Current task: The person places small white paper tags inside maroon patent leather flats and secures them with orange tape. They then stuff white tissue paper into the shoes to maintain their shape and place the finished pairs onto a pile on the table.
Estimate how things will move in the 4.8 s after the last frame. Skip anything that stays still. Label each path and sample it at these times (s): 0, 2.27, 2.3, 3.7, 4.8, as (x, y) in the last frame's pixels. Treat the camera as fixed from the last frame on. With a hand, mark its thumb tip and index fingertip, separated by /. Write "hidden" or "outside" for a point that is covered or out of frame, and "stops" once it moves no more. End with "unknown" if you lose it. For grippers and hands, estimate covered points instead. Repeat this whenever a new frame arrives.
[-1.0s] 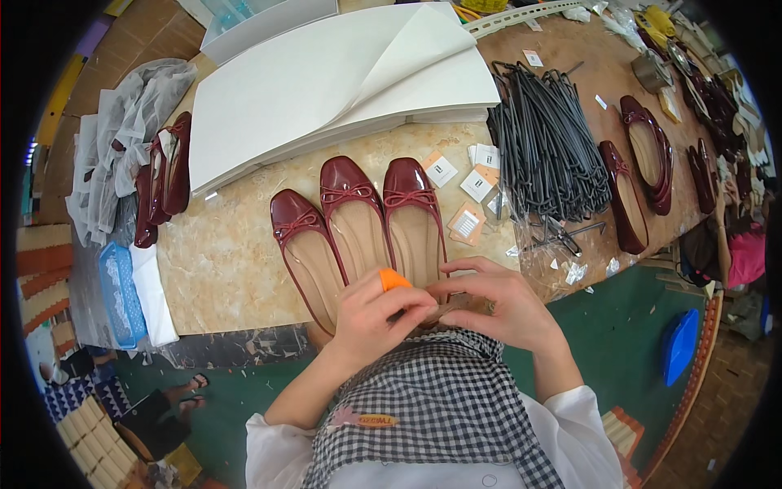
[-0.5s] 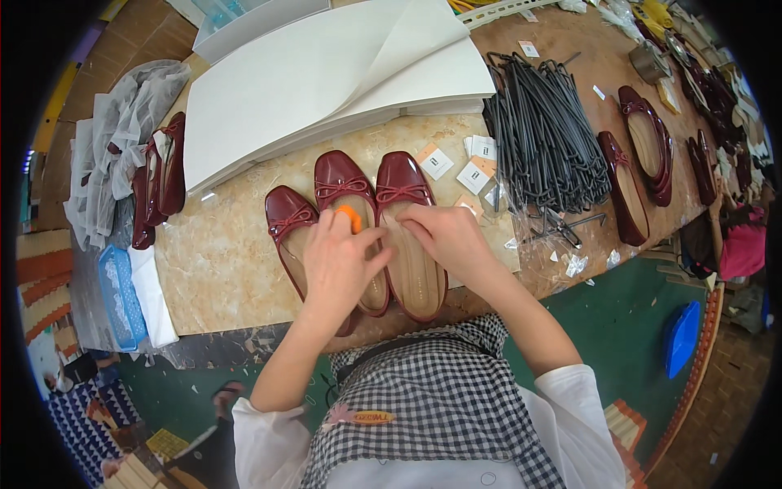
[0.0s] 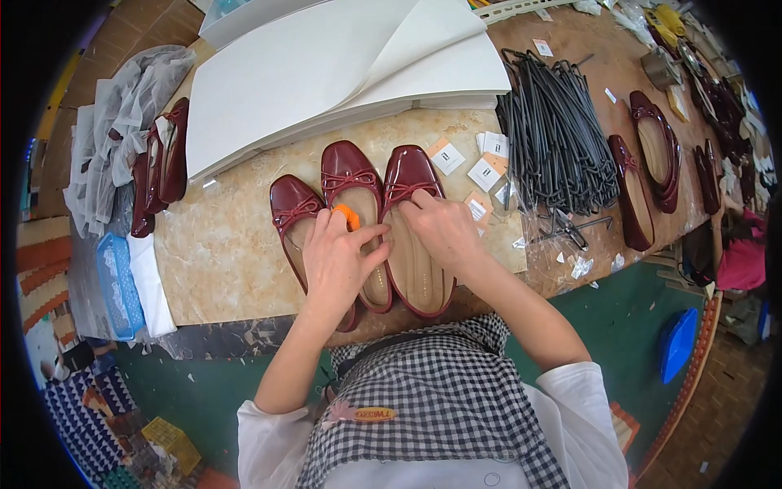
left hand: (385, 246)/(381, 227) (391, 224)/(387, 212) (390, 225)/(386, 214) (401, 225)/(405, 237) (404, 248)/(406, 243)
right hand: (419, 221)/(416, 216) (410, 226)/(410, 220) (412, 226)/(411, 220) (430, 264)/(423, 255) (419, 251)/(428, 248)

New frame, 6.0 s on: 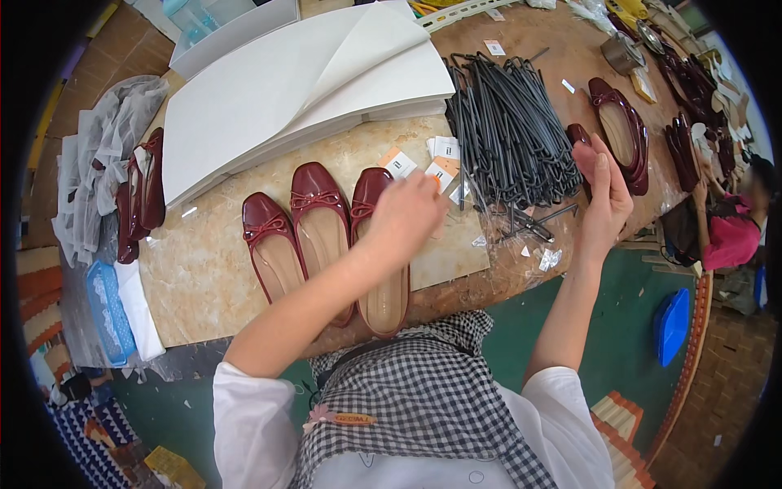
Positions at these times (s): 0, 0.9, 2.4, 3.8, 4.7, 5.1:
white and orange paper tag: hidden (427, 233) hidden (356, 264) (343, 256) (340, 263)
left hand: (438, 225)/(442, 217) (419, 237)/(423, 223) (306, 258)/(296, 241) (293, 236)/(301, 251) (316, 249)/(317, 243) (312, 251)/(311, 244)
right hand: (598, 152)/(589, 134) (441, 243)/(445, 237) (326, 232)/(327, 228) (322, 250)/(332, 245) (328, 238)/(331, 233) (325, 242)/(331, 237)

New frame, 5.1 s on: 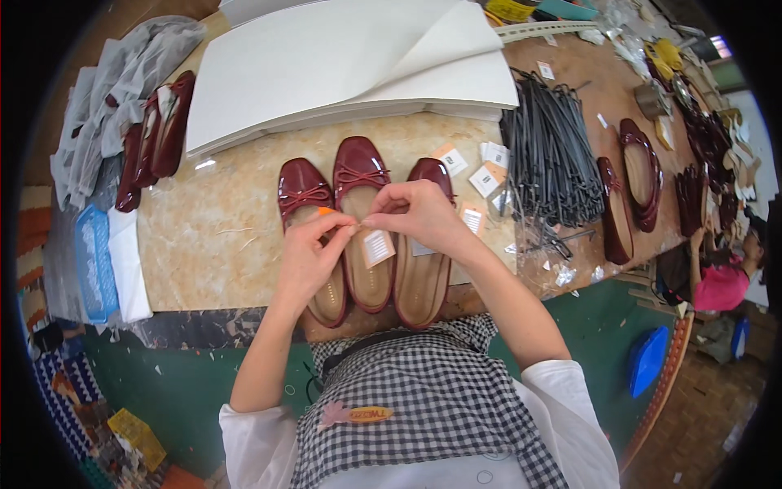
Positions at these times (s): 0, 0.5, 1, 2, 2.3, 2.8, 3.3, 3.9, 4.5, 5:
white and orange paper tag: (378, 247) (374, 251) (362, 220) stops
white and orange paper tag: (472, 220) (472, 220) (472, 220) (480, 286) (451, 247) (482, 224) (436, 240) (382, 244) (333, 249) (331, 248)
left hand: (350, 229)/(349, 222) (350, 228)/(348, 223) (366, 221)/(368, 204) (470, 274)/(464, 270) (443, 244)/(444, 238) (463, 231)/(467, 213) (422, 245)/(428, 227) (379, 284)/(373, 278) (306, 253)/(302, 243) (298, 246)/(293, 238)
right hand: (368, 222)/(374, 218) (366, 226)/(370, 221) (525, 205)/(524, 191) (481, 234)/(475, 228) (481, 227)/(475, 219) (480, 247)/(482, 239) (444, 253)/(446, 246) (403, 278)/(383, 238) (317, 243)/(310, 235) (317, 225)/(322, 222)

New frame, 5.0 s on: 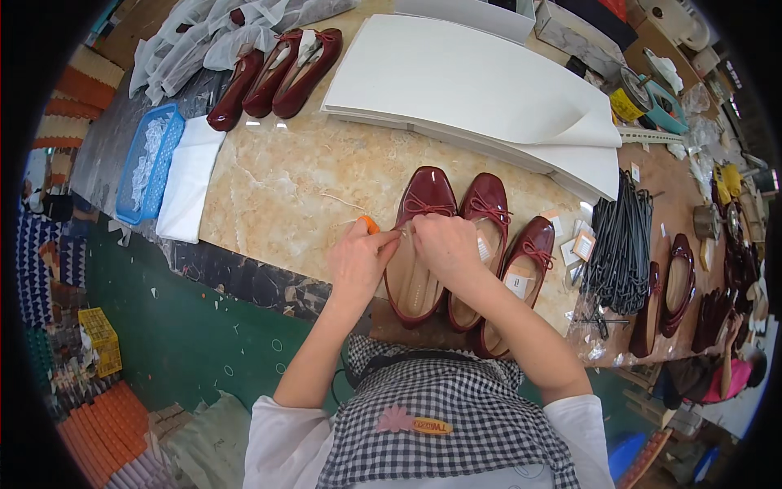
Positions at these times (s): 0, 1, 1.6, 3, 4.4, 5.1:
white and orange paper tag: (438, 259) (432, 255) (425, 246) (432, 246) stops
white tissue paper sheet: (470, 92) (470, 92) (470, 92) (470, 92) (532, 239) (531, 245)
left hand: (395, 244)/(393, 235) (400, 228)/(407, 226) (408, 238)/(408, 233) (398, 277)/(458, 242) (541, 317)/(543, 302) (537, 308)/(522, 267)
right hand: (420, 232)/(424, 232) (427, 243)/(424, 238) (424, 235)/(426, 231) (460, 316)/(451, 273) (574, 282)/(563, 249) (554, 259)/(557, 237)

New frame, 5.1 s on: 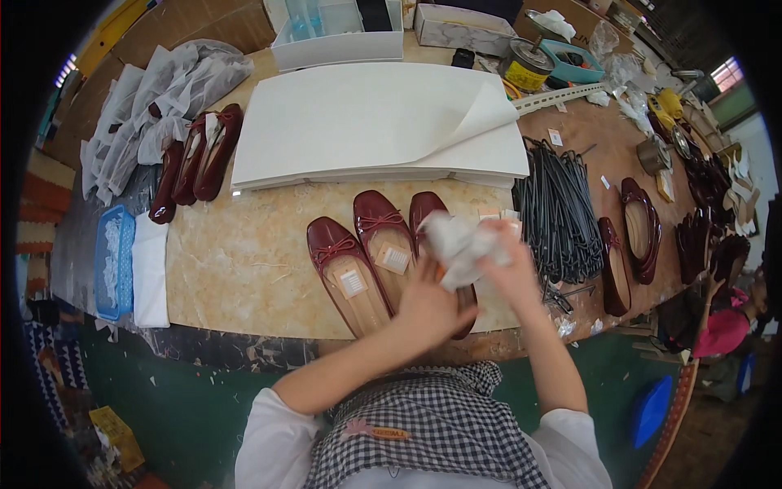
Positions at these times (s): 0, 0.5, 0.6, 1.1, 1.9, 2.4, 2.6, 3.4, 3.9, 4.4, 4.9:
maroon patent flat with bow: (387, 251) (387, 251) (387, 251) (387, 251) (386, 256) (384, 251) (377, 237) stops
white tissue paper sheet: (462, 248) (427, 242) (427, 242) hidden hidden hidden (434, 236) stops
white tissue paper sheet: (373, 122) (373, 122) (373, 122) (429, 163) (393, 265) (376, 236) stops
white tissue paper sheet: hidden hidden hidden (359, 117) (359, 117) (359, 117) (354, 120) (458, 221) (340, 286) (328, 272) (342, 266)
left hand: (474, 309)/(450, 274) (472, 341)/(446, 302) (468, 312)/(441, 277) (430, 224)/(424, 216) (442, 312)/(408, 273) (442, 322)/(405, 294) (380, 132)/(364, 104) (465, 308)/(455, 301) (330, 255)/(346, 233) (415, 342)/(384, 312) (345, 316)/(316, 281)
right hand: (473, 257)/(472, 235) (434, 239)/(440, 200) (439, 239)/(447, 201) (492, 258)/(496, 225) (409, 248)/(404, 237) (382, 230)/(380, 196) (424, 245)/(426, 211) (490, 250)/(480, 228) (383, 289)/(369, 246) (345, 287)/(335, 264) (347, 248)/(348, 202)

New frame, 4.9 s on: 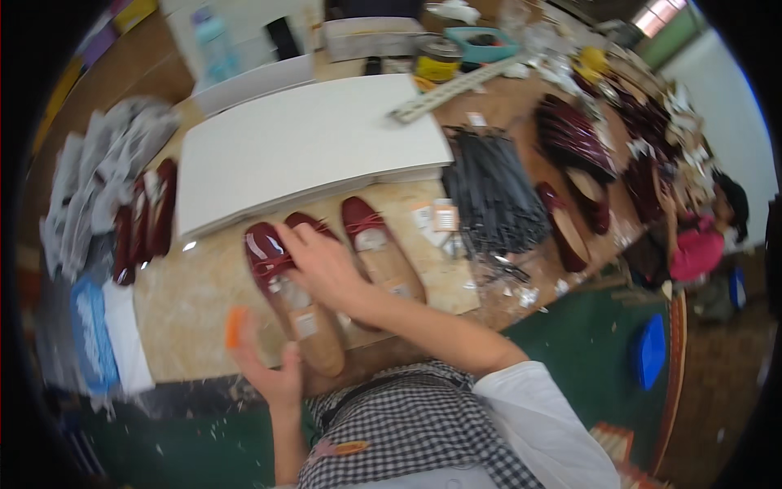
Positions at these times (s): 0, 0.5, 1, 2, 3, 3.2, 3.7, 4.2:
maroon patent flat with bow: (291, 298) (310, 263) (301, 245) (260, 293) (227, 314) stops
maroon patent flat with bow: (320, 251) (320, 251) (320, 251) (320, 251) (299, 261) (300, 262) (295, 289) (263, 301)
maroon patent flat with bow: (382, 257) (382, 257) (382, 257) (382, 257) (382, 257) (382, 257) (382, 257) (372, 269)
white and orange paper tag: (398, 290) (398, 290) (398, 290) (398, 290) hidden hidden hidden (379, 310)
white and orange paper tag: (344, 290) (344, 290) (344, 290) (344, 290) (302, 278) (303, 283) (297, 304) (263, 304)
white and orange paper tag: (304, 323) (317, 298) (311, 278) (274, 311) (226, 326) stops
white tissue paper sheet: (312, 252) (312, 252) (312, 252) (312, 252) (288, 225) (289, 230) (283, 254) hidden
white tissue paper sheet: (291, 291) (306, 240) (298, 224) (249, 267) (223, 297) stops
black plastic shoe stick: hidden hidden (339, 248) (262, 301) (220, 322) stops
black plastic shoe stick: hidden hidden hidden hidden (331, 266) (321, 254) (299, 298) (259, 308)
left hand: (305, 337)/(270, 310) (268, 285)/(321, 266) (267, 276)/(298, 249) (244, 314)/(278, 295) (272, 289)/(307, 264) (281, 294)/(298, 263) (282, 310)/(288, 293) (348, 278)/(348, 255)
right hand: (292, 273)/(283, 229) (490, 213)/(497, 216) (380, 278)/(369, 256) (429, 230)/(417, 221) (376, 303)/(363, 278) (359, 293)/(348, 271) (374, 290)/(366, 266) (503, 206)/(499, 200)

